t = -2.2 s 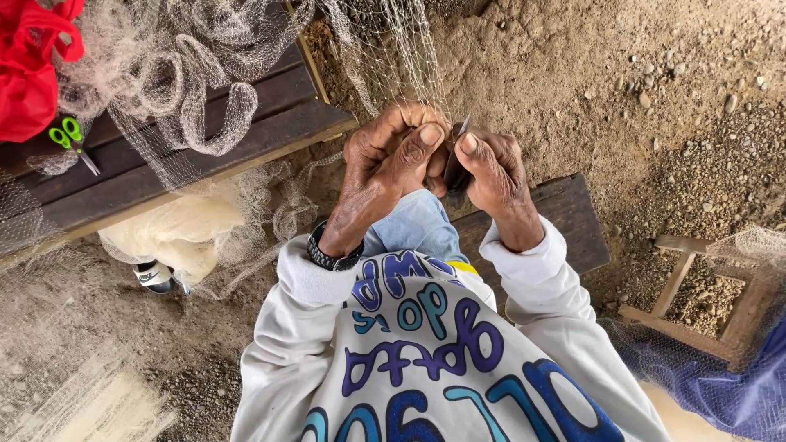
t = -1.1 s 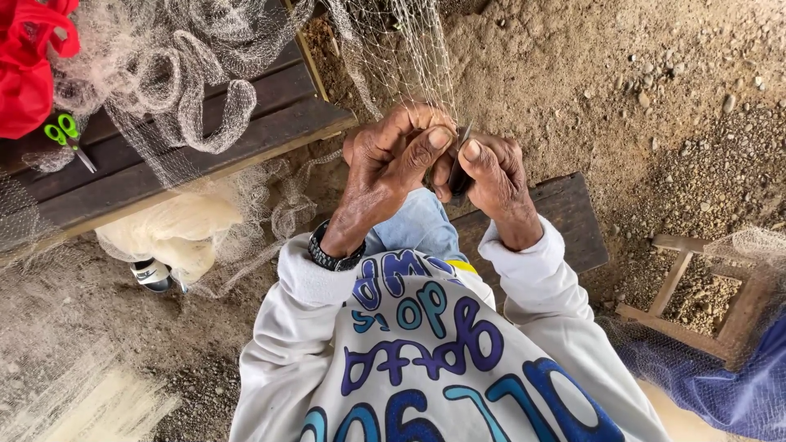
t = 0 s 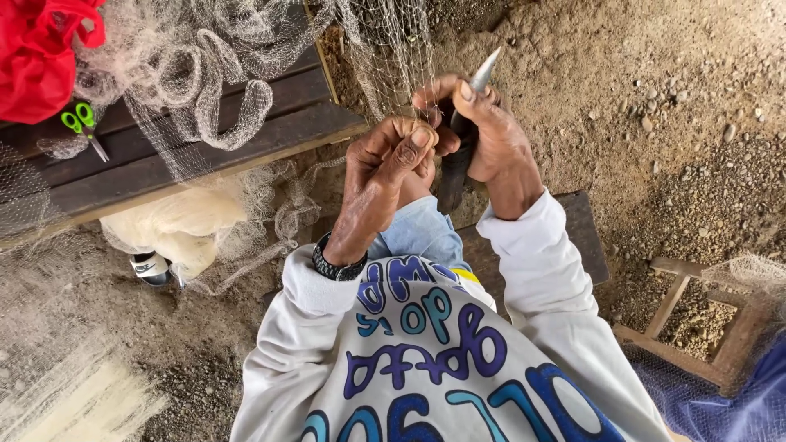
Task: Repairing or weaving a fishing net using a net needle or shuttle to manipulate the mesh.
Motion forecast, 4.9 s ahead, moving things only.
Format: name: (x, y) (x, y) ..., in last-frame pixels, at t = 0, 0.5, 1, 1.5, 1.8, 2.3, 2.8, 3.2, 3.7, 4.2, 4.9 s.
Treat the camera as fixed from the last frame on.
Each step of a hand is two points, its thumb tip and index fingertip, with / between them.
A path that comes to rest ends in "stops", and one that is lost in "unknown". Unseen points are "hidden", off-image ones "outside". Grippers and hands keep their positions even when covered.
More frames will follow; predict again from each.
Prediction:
small dark knife: (464, 125) (478, 130) (494, 150) (502, 153) (476, 152) (484, 145) (485, 133) (479, 134) (476, 149) (478, 149) (482, 153)
white fine-mesh fishing net: (391, 61) (395, 60) (412, 52) (415, 50) (412, 48) (419, 42) (429, 45) (426, 47) (414, 55) stops
left hand: (425, 133)/(420, 157) (415, 127)/(416, 143) (427, 109)/(438, 110) (456, 116)/(455, 122) (448, 106)/(452, 113) (460, 110)/(460, 107) (469, 116)/(470, 109) (464, 115)/(466, 111) (458, 121)/(464, 115) (458, 120)/(465, 116) (462, 126)/(469, 122)
right hand: (459, 96)/(428, 100) (449, 105)/(450, 109) (466, 132)/(460, 132) (470, 128)/(468, 128) (477, 106)/(461, 115) (504, 119)/(479, 127) (491, 138)/(482, 102) (482, 135)/(470, 116) (491, 144)/(471, 139) (490, 140)/(458, 148) (491, 138)/(462, 151)

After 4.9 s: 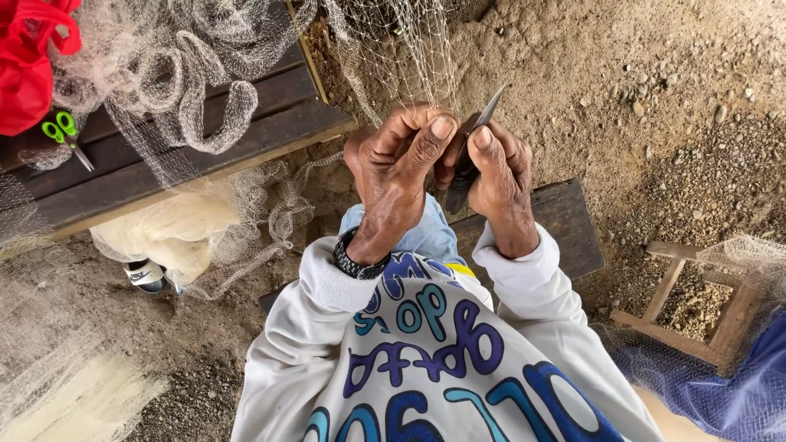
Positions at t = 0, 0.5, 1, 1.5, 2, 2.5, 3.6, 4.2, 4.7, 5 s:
small dark knife: (468, 150) (468, 150) (468, 151) (468, 152) (468, 154) (505, 136) (498, 138) (478, 132) (465, 127) (458, 133)
white fine-mesh fishing net: (398, 55) (397, 51) (400, 52) (400, 52) (401, 54) (390, 53) (396, 38) (389, 40) stops
left hand: (445, 125)/(452, 120) (443, 121)/(451, 119) (447, 123)/(455, 121) (448, 125)/(456, 123) (448, 126)/(455, 131) (438, 134)/(442, 141) (441, 106)/(453, 105) (436, 109)/(440, 107) (445, 116)/(446, 112) (445, 118)/(441, 127)
right hand: (476, 134)/(448, 148) (470, 132)/(443, 147) (470, 133)/(448, 138) (464, 140)/(450, 141) (471, 140)/(456, 168) (512, 125)/(516, 157) (459, 126)/(459, 125) (490, 111)/(469, 92) (457, 132)/(449, 128) (477, 128)/(451, 147)

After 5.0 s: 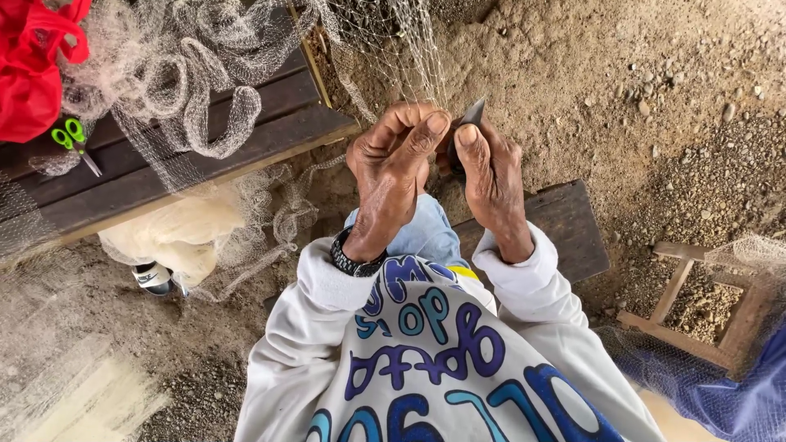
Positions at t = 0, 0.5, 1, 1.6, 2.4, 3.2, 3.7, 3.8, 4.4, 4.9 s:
small dark knife: (458, 138) (459, 145) (458, 147) (459, 148) (458, 153) (499, 171) (468, 138) (476, 135) (491, 135) (489, 138)
left hand: (444, 123)/(440, 132) (446, 119)/(442, 131) (443, 126)/(441, 130) (446, 129)/(445, 133) (446, 127)/(445, 137) (446, 132)/(442, 147) (430, 141)/(435, 144) (423, 135)/(423, 143) (413, 112)/(417, 117) (428, 109)/(428, 104)
right hand: (477, 132)/(452, 151) (462, 128)/(435, 152) (468, 132)/(448, 155) (465, 131)/(446, 157) (469, 134)/(453, 161) (536, 138)/(476, 185) (437, 115)/(433, 102) (444, 114)/(449, 103) (452, 130)/(456, 134) (446, 127)/(448, 142)

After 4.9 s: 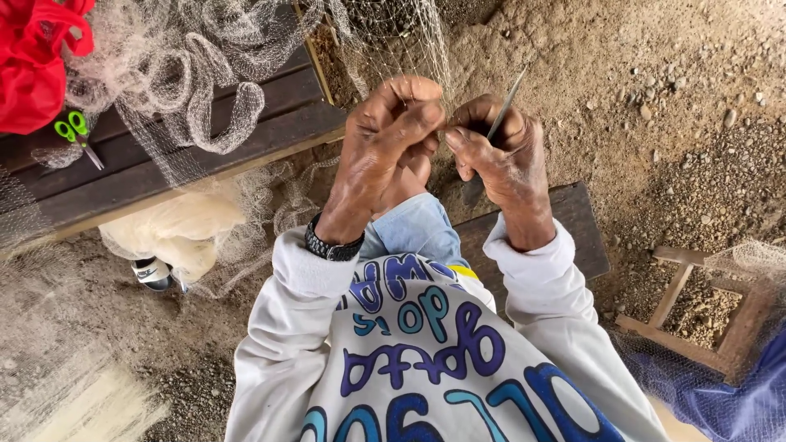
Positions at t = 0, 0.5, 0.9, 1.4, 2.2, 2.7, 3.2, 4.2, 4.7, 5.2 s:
small dark knife: (491, 135) (494, 133) (478, 143) (471, 139) (468, 139) (466, 147) (466, 151) (479, 186) (506, 142) (513, 136)
left hand: (431, 105)/(431, 101) (445, 122)/(442, 136) (436, 102)/(439, 95) (456, 107)/(453, 94) (461, 105)/(460, 95) (461, 105)/(456, 96) (460, 108)/(457, 98) (453, 110)/(456, 101) (447, 116)/(451, 111) (442, 107)/(447, 96)
right hand: (448, 124)/(450, 139) (447, 134)/(454, 128) (493, 126)/(454, 131) (479, 138)/(462, 127) (475, 129)/(477, 99) (480, 139)/(470, 119) (485, 141)/(468, 127) (514, 143)/(475, 150) (478, 122)/(471, 108) (480, 120)/(480, 117)

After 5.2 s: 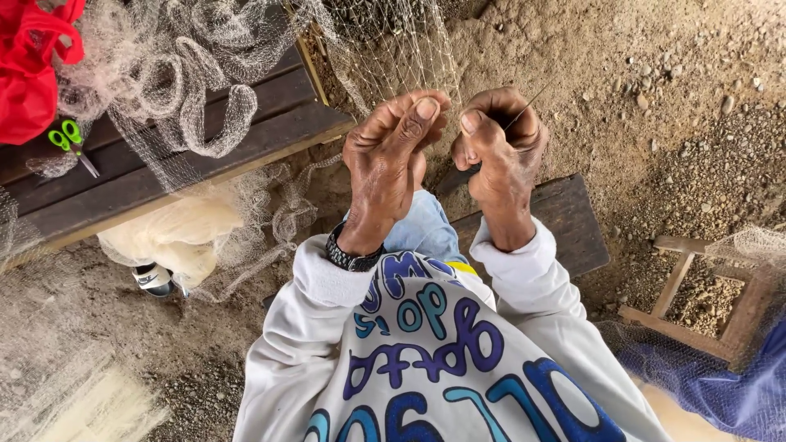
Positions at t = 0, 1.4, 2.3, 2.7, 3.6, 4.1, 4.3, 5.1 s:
small dark knife: (501, 133) (475, 140) (460, 144) (461, 144) (463, 145) (464, 148) (464, 150) (464, 182)
left hand: (428, 106)/(434, 95) (439, 111)/(446, 109) (440, 121)/(447, 125) (443, 122)/(449, 123) (438, 117)/(451, 117) (443, 118)/(452, 117) (444, 118)/(454, 120) (423, 114)/(441, 127)
right hand: (467, 117)/(467, 115) (487, 113)/(449, 126) (469, 122)/(444, 142) (473, 123)/(446, 144) (472, 123)/(444, 147) (476, 127)/(445, 151) (476, 127)/(445, 154) (483, 140)/(450, 180)

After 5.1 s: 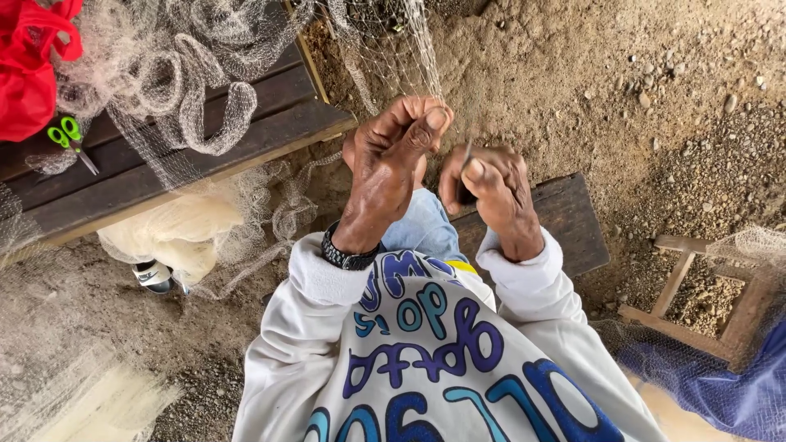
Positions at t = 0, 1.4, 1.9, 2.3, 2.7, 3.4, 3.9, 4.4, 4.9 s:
small dark knife: (465, 179) (478, 115) (478, 117) (478, 117) (475, 122) (460, 119) (468, 125) (467, 126) (470, 135)
white fine-mesh fishing net: (391, 49) (383, 43) (383, 42) (384, 51) (378, 55) (372, 55) (372, 57) (373, 57) (370, 47)
left hand: (425, 110)/(443, 124) (401, 100)/(400, 102) (409, 108)/(408, 100) (415, 128)/(423, 119) (412, 125)/(424, 135) (414, 126)/(420, 136) (408, 126)/(412, 131) (410, 125)/(412, 123) (424, 112)/(409, 104)
right hand: (485, 137)/(451, 177) (441, 109)/(445, 107) (442, 111)/(443, 109) (440, 115)/(444, 108) (431, 119)/(438, 127) (438, 99)/(424, 92) (427, 125)/(430, 128) (419, 124)/(421, 133) (433, 128)/(435, 135)

